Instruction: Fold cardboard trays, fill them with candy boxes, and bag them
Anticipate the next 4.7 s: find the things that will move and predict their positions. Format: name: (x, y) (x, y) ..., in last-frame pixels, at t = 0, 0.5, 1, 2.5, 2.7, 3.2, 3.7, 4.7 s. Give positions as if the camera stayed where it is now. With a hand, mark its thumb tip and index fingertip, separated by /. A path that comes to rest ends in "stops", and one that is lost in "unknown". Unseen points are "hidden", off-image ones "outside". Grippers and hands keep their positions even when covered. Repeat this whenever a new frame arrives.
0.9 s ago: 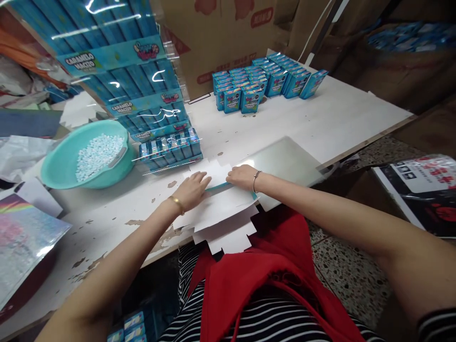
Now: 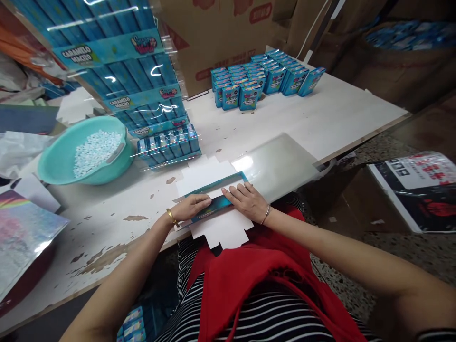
blue and white cardboard tray: (214, 195) (215, 194) (214, 194) (214, 191) (219, 191) (222, 187) (221, 181) (215, 177)
left hand: (212, 201)/(207, 211) (209, 214)/(210, 210) (211, 211)/(208, 212) (182, 203)/(201, 197) (200, 218)/(209, 216) (224, 208)/(217, 215) (215, 204)/(216, 186) (218, 205)/(216, 210)
right hand: (233, 200)/(221, 190) (229, 201)/(228, 198) (228, 203)/(234, 197) (215, 229)/(214, 214) (223, 218)/(229, 216) (243, 240)/(232, 208) (234, 202)/(229, 194) (224, 189)/(228, 175)

